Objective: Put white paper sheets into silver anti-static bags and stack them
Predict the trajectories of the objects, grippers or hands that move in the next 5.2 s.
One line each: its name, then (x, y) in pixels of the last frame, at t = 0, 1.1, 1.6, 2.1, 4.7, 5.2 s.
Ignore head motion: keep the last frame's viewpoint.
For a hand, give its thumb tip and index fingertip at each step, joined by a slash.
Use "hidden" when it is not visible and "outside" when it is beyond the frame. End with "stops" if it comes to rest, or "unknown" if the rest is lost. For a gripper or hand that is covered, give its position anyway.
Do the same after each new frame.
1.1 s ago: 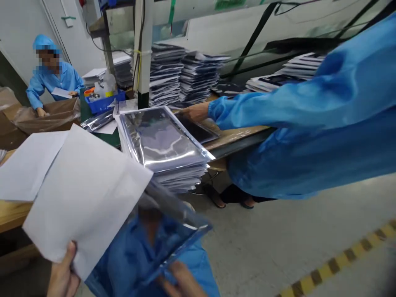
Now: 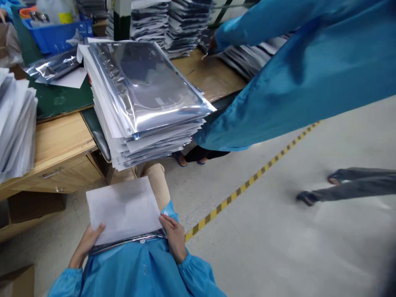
white paper sleeve: (124, 211) hidden outside hidden hidden hidden
white paper sleeve: hidden hidden hidden hidden outside (211, 14)
right hand: (161, 217)/(161, 215) (85, 229)/(91, 208) unknown

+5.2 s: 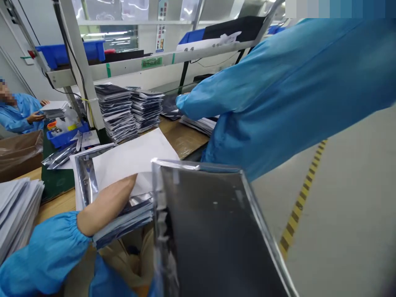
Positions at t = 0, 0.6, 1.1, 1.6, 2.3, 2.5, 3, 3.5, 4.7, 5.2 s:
silver anti-static bag: hidden (174, 220) (162, 207) (160, 203) (163, 199) (168, 198) (169, 231) hidden (152, 223) (155, 221)
white paper sleeve: (133, 161) (134, 165) (118, 172) (123, 165) (128, 162) (124, 163) (115, 188) (107, 191) (102, 190) (103, 181)
left hand: (127, 190)/(142, 178) (107, 193)/(107, 183) (111, 223)/(112, 227) (110, 204)/(104, 207) (112, 193)/(105, 202) (113, 194)/(110, 202) (103, 247)/(105, 251) (115, 228)/(112, 221) (106, 229)/(101, 227) (108, 207)/(110, 205)

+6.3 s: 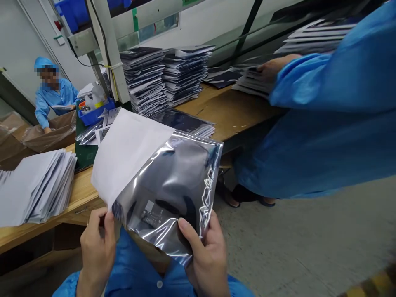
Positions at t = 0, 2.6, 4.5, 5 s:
silver anti-static bag: (167, 191) (137, 287) hidden hidden
white paper sleeve: (127, 153) (134, 240) hidden (19, 195)
left hand: (110, 214)/(114, 214) (116, 251)/(120, 250) unknown
right hand: (181, 215)/(193, 197) (168, 244)/(170, 244) unknown

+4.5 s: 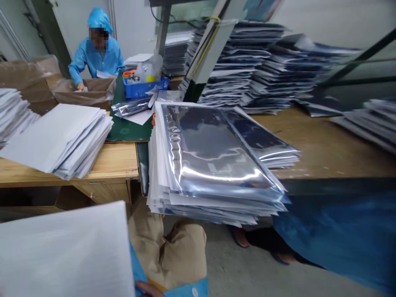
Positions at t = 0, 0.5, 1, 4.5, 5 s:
silver anti-static bag: (213, 148) (213, 148) (213, 148) (316, 219) (303, 180)

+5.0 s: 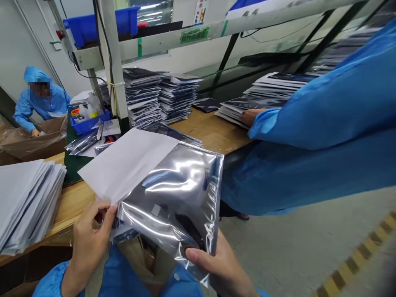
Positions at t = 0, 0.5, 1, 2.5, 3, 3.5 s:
silver anti-static bag: (173, 198) (170, 225) hidden hidden hidden hidden
white paper sleeve: (127, 163) (115, 205) hidden hidden outside (2, 204)
left hand: (113, 208)/(112, 213) (76, 280)/(87, 264) unknown
right hand: (188, 247)/(180, 205) outside/(150, 246) (153, 288)/(146, 279) outside unknown

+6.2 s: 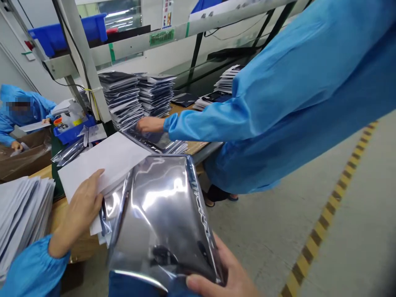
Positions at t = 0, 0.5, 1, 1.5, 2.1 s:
silver anti-static bag: (164, 219) (136, 196) (138, 206) outside outside
white paper sleeve: (102, 165) (87, 181) (83, 201) (57, 270) (108, 280)
left hand: (98, 193)/(103, 172) (81, 226)/(81, 235) (94, 267)/(95, 272) outside outside
right hand: (187, 272)/(183, 222) (141, 241)/(151, 207) (128, 266)/(142, 227) outside (147, 264)/(147, 267)

